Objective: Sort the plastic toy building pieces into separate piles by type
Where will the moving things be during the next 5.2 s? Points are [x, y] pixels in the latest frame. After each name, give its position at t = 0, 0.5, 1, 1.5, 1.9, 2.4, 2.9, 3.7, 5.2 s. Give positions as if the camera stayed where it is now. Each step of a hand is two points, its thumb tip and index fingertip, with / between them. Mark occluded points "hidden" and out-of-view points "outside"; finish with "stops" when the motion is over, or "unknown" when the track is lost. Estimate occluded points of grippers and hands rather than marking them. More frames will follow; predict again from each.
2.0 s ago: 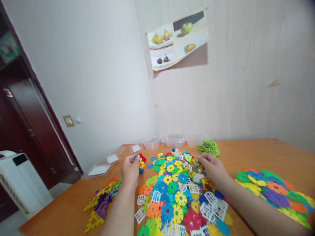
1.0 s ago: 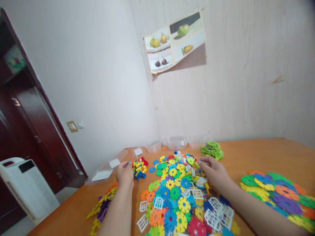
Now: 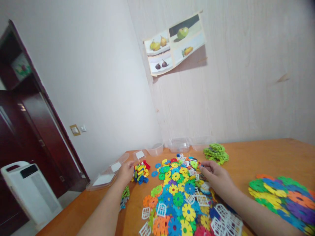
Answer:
small red block: [201, 167] [190, 169] [185, 179] [131, 167] [129, 171] [128, 173] stops
left hand: [134, 167]/[135, 164] [168, 170]/[170, 169] [187, 179]/[185, 179] [132, 168]/[132, 169] [129, 171]/[130, 172] [122, 179]/[122, 181] [127, 168]/[126, 170] [162, 166]/[162, 169] [180, 184]/[180, 180]
right hand: [200, 168]/[200, 167] [190, 177]/[189, 171] [187, 187]/[182, 183] [196, 175]/[193, 173] [196, 175]/[195, 177] [196, 175]/[194, 176] [197, 173]/[195, 174] [214, 164]/[212, 166] [203, 179]/[202, 178]

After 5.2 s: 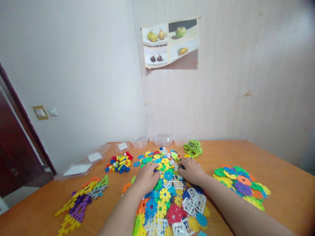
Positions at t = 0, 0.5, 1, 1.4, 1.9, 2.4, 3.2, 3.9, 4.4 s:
gray lattice piece: hidden [177, 167] [167, 164] [129, 154] [88, 180] [85, 187] [88, 184] stops
small blue block: hidden hidden hidden hidden hidden hidden [183, 168] [183, 169] [174, 168]
left hand: [160, 173]/[160, 169] [160, 172]/[160, 170] [168, 170]/[168, 173] [140, 157]/[137, 159] [103, 170]/[105, 169] [102, 173]/[103, 172] [135, 153]/[136, 156] [157, 163]/[156, 168] [166, 168]/[166, 163]
right hand: [180, 169]/[179, 168] [180, 166]/[180, 167] [170, 161]/[173, 164] [174, 158]/[176, 163] [177, 158]/[180, 164] [178, 158]/[179, 163] [188, 165]/[190, 168] [188, 171]/[188, 171] [177, 168]/[177, 170]

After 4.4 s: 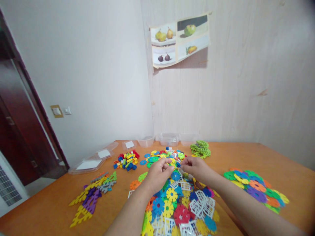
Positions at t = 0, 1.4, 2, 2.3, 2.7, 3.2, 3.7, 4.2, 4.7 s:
small blue block: [181, 168] [122, 161] [122, 160] hidden hidden hidden hidden hidden hidden
small yellow block: hidden hidden hidden [180, 163] [173, 161] [128, 155] [126, 157] hidden hidden
left hand: [173, 167]/[173, 163] [127, 162]/[127, 161] [128, 161]/[127, 159] [152, 155]/[152, 155] [176, 168]/[175, 167] [130, 155]/[128, 156] [129, 160]/[128, 160] [128, 157]/[128, 156] [149, 157]/[150, 158]

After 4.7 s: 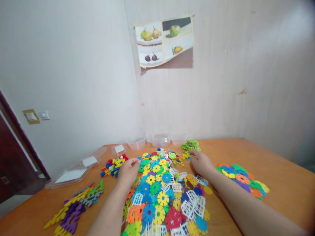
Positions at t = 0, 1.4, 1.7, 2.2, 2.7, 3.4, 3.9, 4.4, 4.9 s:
yellow lattice piece: hidden hidden hidden hidden [162, 170] [93, 166] [81, 192] [84, 188] [84, 188]
left hand: [140, 161]/[141, 162] [152, 168]/[151, 168] [153, 168]/[152, 169] [155, 168]/[154, 166] [163, 169]/[163, 171] [107, 167]/[106, 165] [93, 178]/[94, 175] [95, 174]/[102, 170] [130, 155]/[131, 158]
right hand: [193, 158]/[189, 154] [183, 164]/[180, 159] [182, 168]/[179, 161] [182, 167]/[176, 155] [171, 171]/[165, 158] [174, 165]/[172, 156] [177, 163]/[175, 154] [179, 161]/[177, 155] [194, 154]/[192, 153]

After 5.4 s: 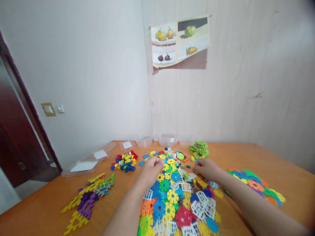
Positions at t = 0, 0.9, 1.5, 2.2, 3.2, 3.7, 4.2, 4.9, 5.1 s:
green flower disc: hidden hidden hidden hidden [167, 179] [194, 181] [227, 173] stops
blue flower disc: hidden hidden hidden hidden hidden hidden hidden [167, 177] [175, 173]
left hand: [164, 160]/[162, 165] [155, 157]/[155, 163] [167, 161]/[166, 166] [169, 166]/[167, 171] [165, 180]/[165, 177] [189, 179]/[186, 177] [167, 164]/[165, 168] [165, 178]/[164, 175] [171, 172]/[170, 171]
right hand: [194, 168]/[197, 171] [184, 174]/[183, 176] outside/[155, 226] [187, 188]/[183, 179] [196, 184]/[193, 184] [193, 182]/[187, 178] [230, 166]/[225, 163] [204, 175]/[201, 174] [201, 177]/[195, 173]

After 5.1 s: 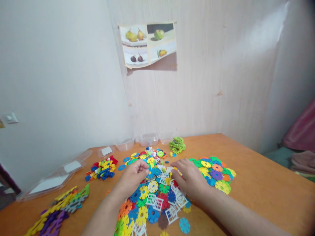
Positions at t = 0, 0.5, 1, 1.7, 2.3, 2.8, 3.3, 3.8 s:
blue flower disc: [149, 172] [173, 165] [201, 156] [198, 157] stops
yellow flower disc: hidden hidden hidden [147, 175] [147, 172] [151, 168] [172, 166] [200, 157]
left hand: [148, 172]/[148, 171] [157, 171]/[156, 169] [142, 165]/[141, 168] [145, 179]/[148, 176] [144, 167]/[144, 173] [149, 166]/[151, 165] [157, 171]/[157, 165] [137, 166]/[138, 166]
right hand: [175, 171]/[171, 168] [178, 165]/[173, 163] [203, 155]/[201, 154] [190, 163]/[188, 163] [174, 172]/[174, 165] [168, 173]/[166, 165] [175, 166]/[171, 166] [200, 156]/[199, 155]

